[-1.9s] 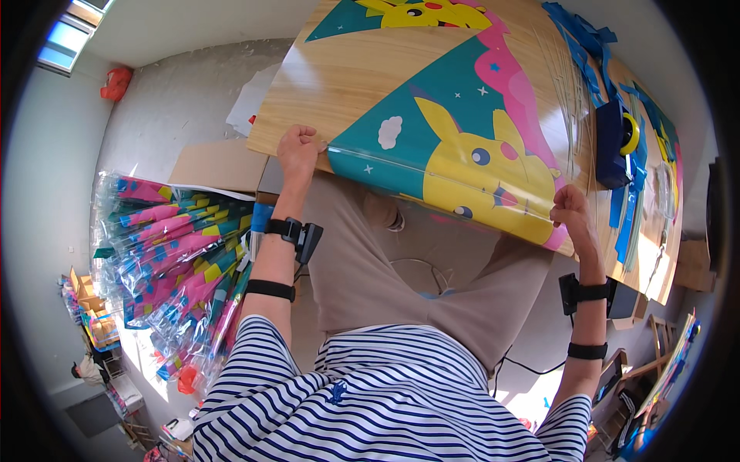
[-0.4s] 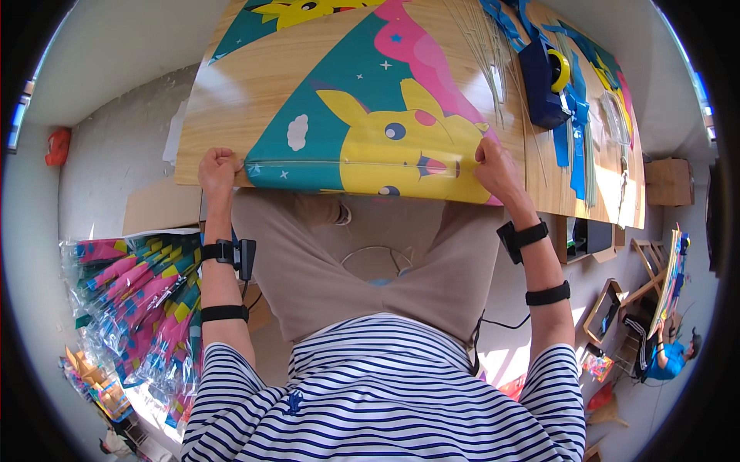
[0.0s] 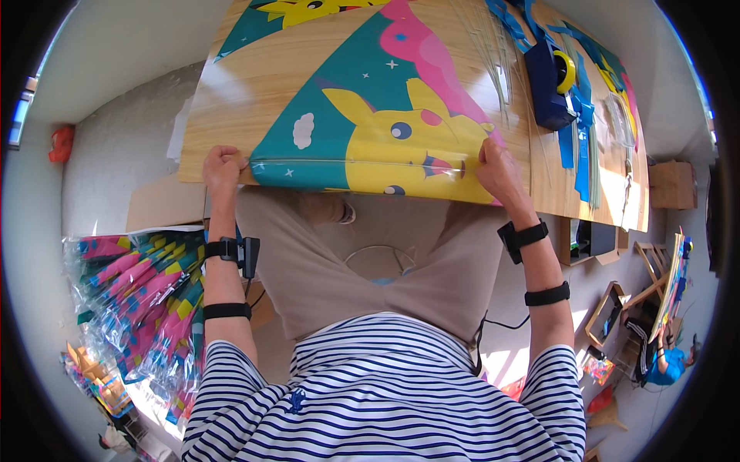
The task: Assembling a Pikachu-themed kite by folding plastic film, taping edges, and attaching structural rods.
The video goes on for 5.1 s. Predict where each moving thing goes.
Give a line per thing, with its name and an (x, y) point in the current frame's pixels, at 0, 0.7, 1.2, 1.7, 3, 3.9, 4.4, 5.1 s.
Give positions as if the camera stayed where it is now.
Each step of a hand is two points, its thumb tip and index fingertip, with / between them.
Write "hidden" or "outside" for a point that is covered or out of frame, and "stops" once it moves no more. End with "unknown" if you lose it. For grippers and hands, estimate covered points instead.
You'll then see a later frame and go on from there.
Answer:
long clear tape strip: (368, 159) (374, 160) (371, 156) (382, 155) (378, 161) stops
left hand: (243, 162)/(234, 152) (249, 159)/(238, 155) (236, 159)/(226, 155) (291, 203)/(266, 161) (308, 218)/(300, 164) (291, 214)/(274, 164) (284, 209)/(260, 158) (303, 216)/(296, 163)
right hand: (485, 164)/(484, 157) (484, 170)/(495, 166) (487, 166)/(495, 165) (488, 169)/(497, 170) (322, 218)/(315, 168) (325, 217)/(315, 168) (323, 218)/(315, 168) (338, 216)/(347, 163)

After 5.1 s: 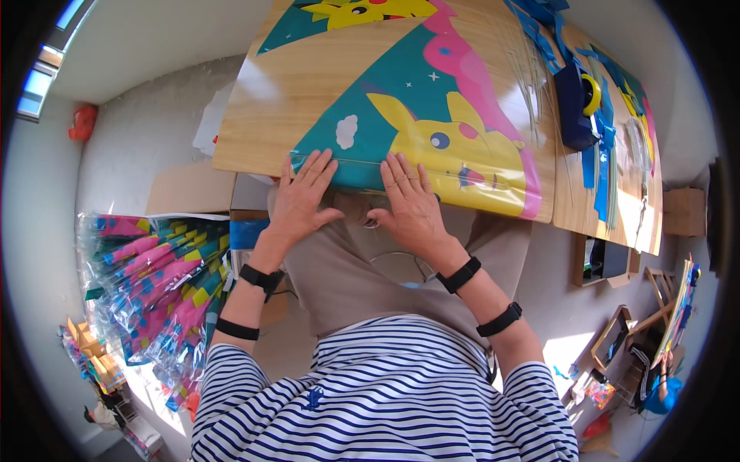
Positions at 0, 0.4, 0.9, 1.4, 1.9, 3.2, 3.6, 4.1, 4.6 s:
left hand: (337, 214)/(337, 162) (375, 220)/(381, 168) (367, 220)/(381, 169) unknown
right hand: (373, 217)/(387, 166) (383, 210)/(403, 162) (420, 217)/(447, 173) (468, 214)/(500, 180) unknown

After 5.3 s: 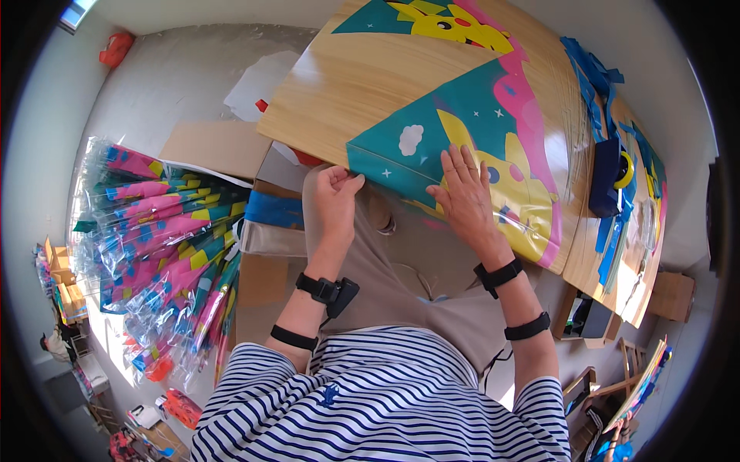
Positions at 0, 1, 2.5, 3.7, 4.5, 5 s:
Pikachu kite: (481, 199) (471, 195) (463, 174) (465, 176) stops
left hand: (360, 177)/(346, 169) (375, 166)/(369, 170) (350, 143)/(347, 138) (352, 148)/(352, 144) (357, 152)/(360, 155) (357, 153)/(360, 158)
right hand: (432, 189)/(449, 154) (431, 182)/(442, 152) (374, 148)/(375, 141) (373, 153)/(378, 145) (368, 147)/(370, 140) (361, 142)/(366, 143)

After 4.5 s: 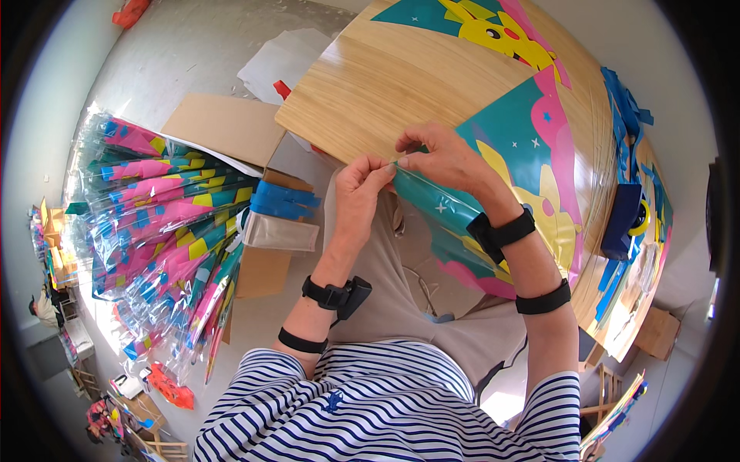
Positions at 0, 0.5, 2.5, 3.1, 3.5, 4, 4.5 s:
Pikachu kite: (501, 214) (502, 218) (546, 277) (614, 368) (575, 296) (487, 183) (469, 184)
left hand: (391, 166)/(394, 169) (391, 166)/(393, 172) (462, 244)/(467, 233) (451, 167)/(440, 74) (475, 167)/(496, 138) (425, 34)/(425, 25) (421, 80)/(429, 65)
right hand: (404, 162)/(406, 153) (397, 154)/(401, 156) (503, 244)/(520, 224) (664, 376)/(680, 359) (694, 325)/(701, 306) (594, 184)/(589, 180) (557, 193)/(565, 190)

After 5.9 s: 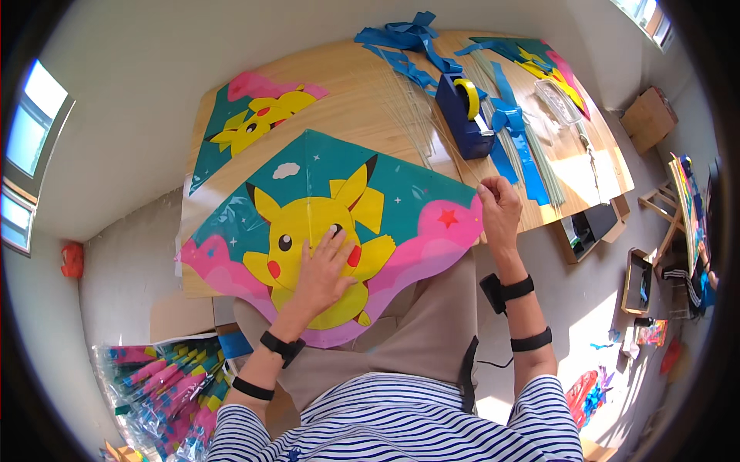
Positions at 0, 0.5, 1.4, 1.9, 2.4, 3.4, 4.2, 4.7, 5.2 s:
short clear tape strip: hidden hidden hidden hidden hidden (481, 146) (488, 155) (489, 159) (482, 139)
left hand: (351, 281)/(350, 245) (366, 311)/(374, 274) unknown
right hand: (484, 187)/(484, 185) (489, 133)/(491, 133) (487, 127)/(486, 130) (489, 138)/(488, 141) (498, 153)/(493, 156) (483, 148)/(483, 149) (487, 154)/(487, 158) (489, 155)/(489, 159) (486, 130)/(491, 135)

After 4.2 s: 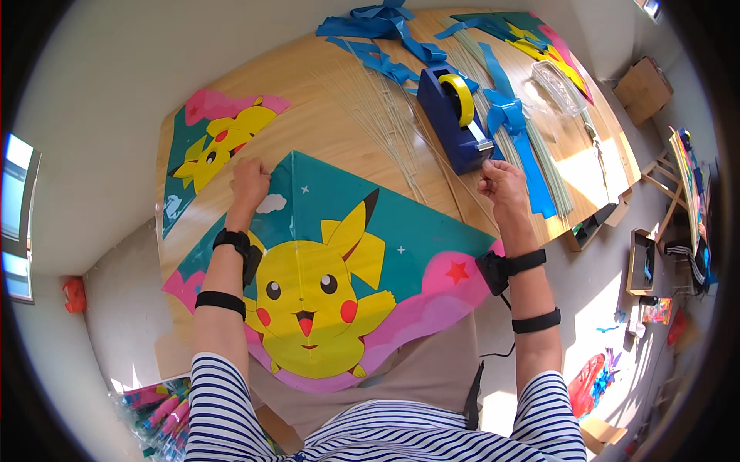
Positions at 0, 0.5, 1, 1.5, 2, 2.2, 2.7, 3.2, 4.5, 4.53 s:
Pikachu kite: (301, 288) (300, 291) (287, 338) (274, 369) (267, 372) (269, 369) (272, 365) (274, 361) (275, 369) (275, 368)
short clear tape strip: (486, 161) (487, 165) (485, 173) (255, 217) (265, 227) (267, 229) (270, 227) (270, 231) (296, 232) (297, 231)
left hand: (267, 176)/(263, 173) (268, 159)/(265, 159) (258, 191)/(262, 172) (273, 250)/(274, 218) (276, 259)/(274, 235) (281, 255)/(279, 224) (287, 248)/(285, 220) (293, 247)/(293, 212) (296, 249)/(297, 244) (298, 250)/(296, 247)
right hand: (485, 160)/(485, 165) (487, 161)/(486, 165) (490, 161)/(496, 167) (294, 195)/(274, 194) (291, 188)/(275, 187) (294, 193)/(282, 199) (305, 195)/(288, 196) (296, 195)/(281, 195) (312, 203)/(302, 197) (311, 202)/(306, 198)

